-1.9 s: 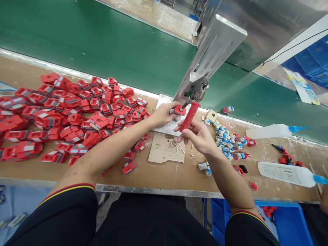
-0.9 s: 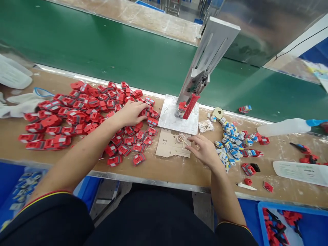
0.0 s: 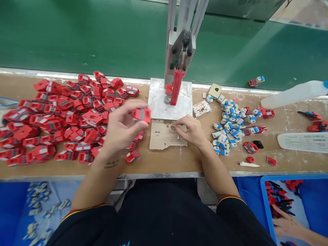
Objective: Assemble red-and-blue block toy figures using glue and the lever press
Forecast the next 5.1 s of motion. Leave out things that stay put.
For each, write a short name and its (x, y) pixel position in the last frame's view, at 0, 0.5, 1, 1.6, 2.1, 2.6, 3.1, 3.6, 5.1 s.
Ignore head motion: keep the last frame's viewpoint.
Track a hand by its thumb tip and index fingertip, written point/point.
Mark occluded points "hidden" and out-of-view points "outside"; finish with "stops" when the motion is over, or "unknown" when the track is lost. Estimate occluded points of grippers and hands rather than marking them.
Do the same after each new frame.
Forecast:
red toy body block: (142, 115) (167, 134) (166, 136) (166, 135) (166, 136) (162, 132) (160, 127) (163, 130) (161, 129)
wooden glue swab: (178, 127) (186, 129) (173, 131) (174, 130) (174, 129) (188, 125) (179, 126) (175, 128) (180, 127)
left hand: (148, 120)/(146, 106) (174, 137)/(171, 128) (175, 138)/(172, 130) (174, 137)/(172, 130) (174, 137)/(171, 130) (170, 133)/(168, 126) (163, 129)/(164, 120) (167, 133)/(170, 124) (165, 131)/(164, 122)
right hand: (176, 126)/(175, 128) (195, 128)/(198, 129) (181, 131)/(184, 133) (180, 131)/(183, 133) (181, 129)/(183, 132) (192, 126)/(194, 128) (179, 127)/(177, 130) (182, 129)/(186, 131) (180, 129)/(178, 132)

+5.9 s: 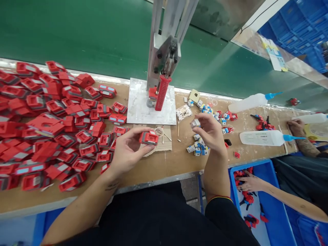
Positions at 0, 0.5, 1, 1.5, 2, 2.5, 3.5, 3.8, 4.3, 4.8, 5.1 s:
red press lever handle: (162, 94) (162, 94) (162, 94) (162, 94) (162, 94) (162, 94) (162, 94) (162, 94) (180, 93) hidden hidden
red-and-blue toy figure: (153, 94) (153, 94) (153, 94) (153, 94) (153, 94) (153, 94) (153, 94) (153, 94) (153, 94) (144, 103) (160, 124)
red toy body block: (149, 138) (148, 138) (150, 141) (150, 140) (151, 141) (154, 150) (158, 139) (134, 105) (148, 102) (135, 111) (145, 132)
blue-and-cream toy head block: (196, 124) (174, 130) (161, 143) (159, 143) (157, 149) (157, 162) (159, 150) (136, 114) (149, 110) (128, 119) (133, 140)
left hand: (156, 144)/(151, 131) (151, 145)/(148, 127) (151, 146)/(151, 131) (152, 148)/(149, 133) (162, 154)/(157, 130) (162, 173)/(157, 145) (164, 164)/(159, 135) (141, 123)/(140, 104) (149, 118)/(153, 104) (131, 129)/(138, 111) (129, 155)/(147, 131)
right hand: (190, 127)/(191, 117) (176, 141)/(177, 136) (157, 153)/(161, 138) (153, 152)/(156, 144) (152, 152)/(156, 153) (161, 174)/(153, 141) (162, 158)/(158, 130) (167, 122)/(162, 103) (197, 125)/(168, 86) (196, 90)/(197, 57) (154, 141)/(156, 115)

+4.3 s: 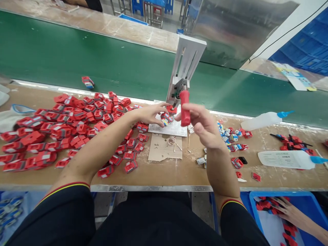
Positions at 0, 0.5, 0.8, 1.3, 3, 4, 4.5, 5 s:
red press lever handle: (185, 108) (198, 47) (198, 47) (198, 47) (198, 47) (183, 112) (181, 112) (182, 110)
red-and-blue toy figure: (171, 110) (163, 115) (173, 130) (210, 148) (197, 100) stops
red toy body block: (165, 117) (157, 121) (164, 133) (166, 119) (168, 108) (172, 111) stops
blue-and-cream toy head block: (165, 122) (151, 126) (154, 138) (155, 124) hidden hidden hidden hidden
left hand: (165, 128)/(168, 119) (153, 132)/(158, 121) (152, 144)/(163, 135) (154, 124)/(163, 115) (168, 115)/(167, 105) (171, 117)/(172, 107) stops
right hand: (195, 126)/(178, 104) (193, 106)/(195, 90) (168, 143)/(171, 125) (210, 153)/(203, 138) unknown

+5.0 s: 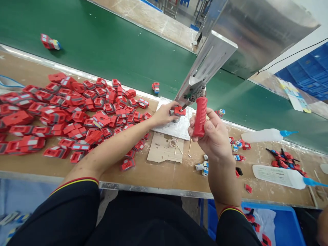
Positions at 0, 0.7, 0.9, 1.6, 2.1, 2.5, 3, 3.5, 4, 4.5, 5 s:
red press lever handle: (200, 117) (197, 119) (193, 120) (186, 113) stops
wooden glue swab: (190, 147) (190, 147) (190, 147) (190, 147) (190, 147) (182, 148) (185, 146) (177, 144) (183, 146) (189, 145) (185, 146)
red toy body block: hidden hidden hidden hidden hidden (147, 117) (146, 119) (168, 140) (167, 144) (158, 139) (167, 146)
left hand: (177, 117)/(180, 108) (177, 118)/(181, 108) (177, 117)/(180, 108) (176, 117)/(180, 110) (160, 119)/(168, 111) (139, 127)/(149, 128) (141, 127)/(141, 125) (176, 147)/(169, 134) (171, 149)/(169, 138) (162, 133)/(158, 132) (176, 152)/(174, 144)
right hand: (203, 122)/(198, 112) (198, 126)/(192, 114) (189, 128)/(185, 117) (176, 121)/(175, 117) (194, 140)/(194, 134) (180, 148)/(178, 148) (178, 150)/(178, 145) (174, 143)/(173, 145) (187, 144)/(186, 146) (192, 144)/(191, 144) (189, 143)/(186, 145)

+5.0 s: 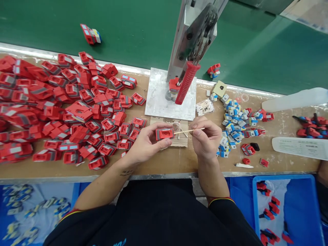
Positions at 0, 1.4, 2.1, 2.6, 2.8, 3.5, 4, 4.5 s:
wooden glue swab: (189, 131) (178, 135) (183, 127) (182, 126) (186, 125) (177, 133) (176, 135) (179, 134)
red toy body block: (165, 134) (162, 137) (158, 130) (158, 128) (158, 129) (163, 133) (162, 133) (160, 134)
left hand: (177, 142)/(174, 130) (171, 141)/(172, 132) (165, 134)/(165, 125) (164, 132)/(165, 123) (165, 133)/(166, 124) (171, 137)/(170, 130) (170, 137)/(170, 130) (166, 134)/(167, 129)
right hand: (193, 130)/(190, 131) (180, 133)/(180, 138) (185, 126)/(183, 130) (180, 126)/(178, 129) (186, 124)/(185, 128) (178, 132)/(178, 135) (174, 132)/(177, 138) (179, 131)/(180, 137)

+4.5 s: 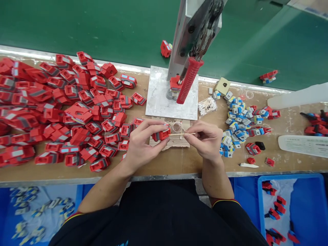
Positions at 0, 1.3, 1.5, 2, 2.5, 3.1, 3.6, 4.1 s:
wooden glue swab: (181, 135) (176, 136) (178, 138) (184, 126) (184, 126) (179, 134) stops
right hand: (181, 132)/(183, 138) (176, 136)/(177, 140) (181, 136)/(182, 140) (182, 126)/(181, 129) (184, 126)/(183, 130) (178, 132)/(179, 137) stops

